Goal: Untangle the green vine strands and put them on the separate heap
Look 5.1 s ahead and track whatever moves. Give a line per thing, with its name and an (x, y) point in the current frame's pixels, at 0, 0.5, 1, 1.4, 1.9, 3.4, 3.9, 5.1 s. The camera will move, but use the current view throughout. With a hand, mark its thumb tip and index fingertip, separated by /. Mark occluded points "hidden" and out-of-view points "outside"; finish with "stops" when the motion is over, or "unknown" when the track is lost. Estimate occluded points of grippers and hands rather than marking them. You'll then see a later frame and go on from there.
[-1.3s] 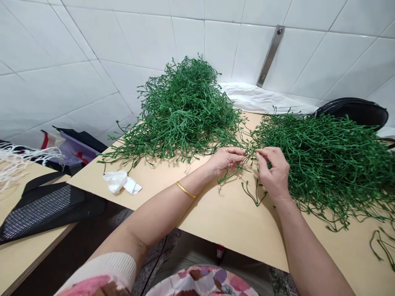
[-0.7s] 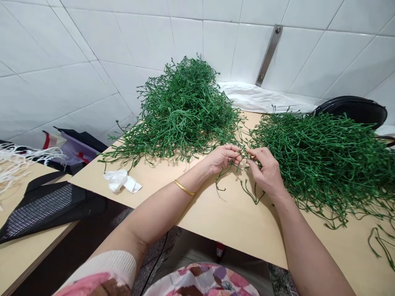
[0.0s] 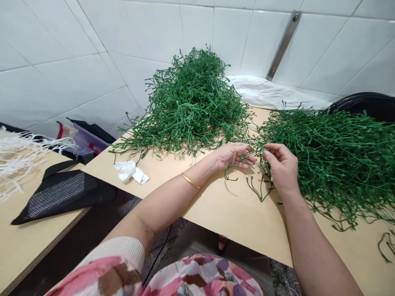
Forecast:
green vine strand: (244, 159) (244, 153) (245, 159) (243, 158) (242, 158) (240, 158) (236, 160) (240, 162)
left hand: (248, 147)/(251, 150) (252, 150)/(250, 154) (250, 160)/(248, 158) (253, 149)/(245, 155) (251, 150)/(246, 155) (250, 151)/(244, 150) (247, 146)/(243, 148) (252, 153)/(246, 150)
right hand: (263, 152)/(264, 147) (261, 153)/(260, 148) (260, 155)/(259, 149) (256, 158)/(254, 154) (254, 158)/(252, 156) (251, 156)/(250, 153) (262, 154)/(258, 151) (256, 153)/(253, 154)

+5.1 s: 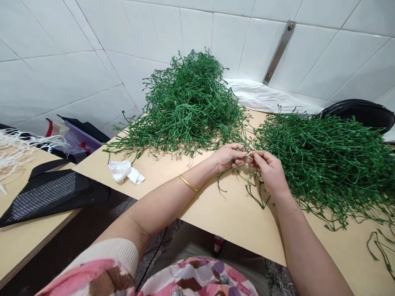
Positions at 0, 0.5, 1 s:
left hand: (249, 155)/(243, 152) (248, 156)/(242, 156) (248, 156)/(242, 160)
right hand: (253, 154)/(250, 156) (245, 161)/(243, 162) (247, 160)/(243, 164)

